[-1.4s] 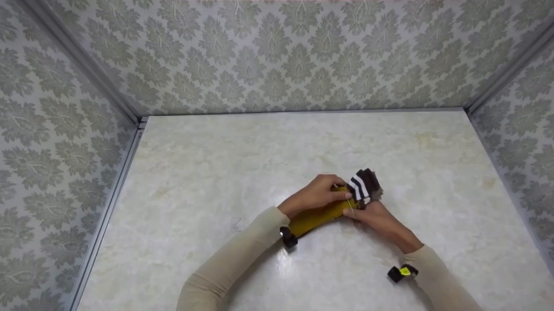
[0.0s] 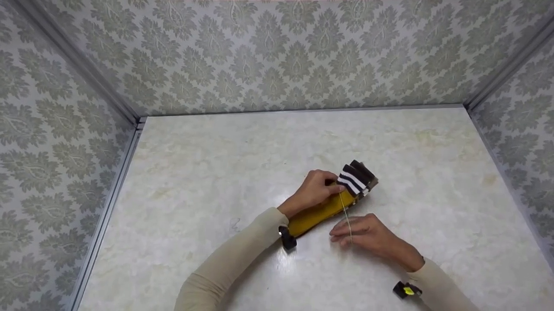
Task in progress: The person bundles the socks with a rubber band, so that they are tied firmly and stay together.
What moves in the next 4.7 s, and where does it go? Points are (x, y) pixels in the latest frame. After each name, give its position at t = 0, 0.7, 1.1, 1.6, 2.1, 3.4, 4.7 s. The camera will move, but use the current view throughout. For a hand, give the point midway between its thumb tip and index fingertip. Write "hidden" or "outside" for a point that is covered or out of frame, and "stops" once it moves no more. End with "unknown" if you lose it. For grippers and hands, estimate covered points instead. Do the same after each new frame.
thin pale rubber band: (346, 217) (367, 220) (372, 226) (376, 214) (373, 212) (369, 202) (359, 201)
right hand: (332, 237) (350, 206) (374, 202) (378, 198) (375, 198) (355, 191) (343, 193)

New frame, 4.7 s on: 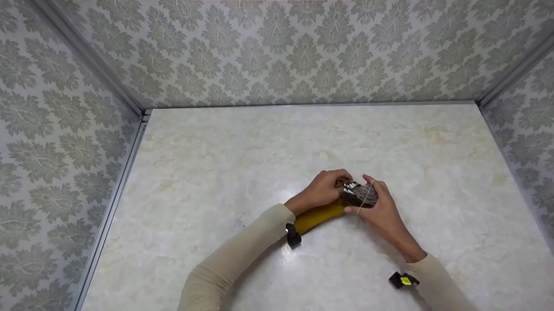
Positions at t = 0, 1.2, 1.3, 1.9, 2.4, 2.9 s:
thin pale rubber band: (365, 198) (362, 192) (363, 191) (360, 184) (348, 188) (358, 199)
left hand: (344, 184) (355, 198) (357, 196) (348, 184) (332, 168) (340, 184)
right hand: (349, 189) (352, 182) (353, 182) (356, 182) (356, 189) (368, 183)

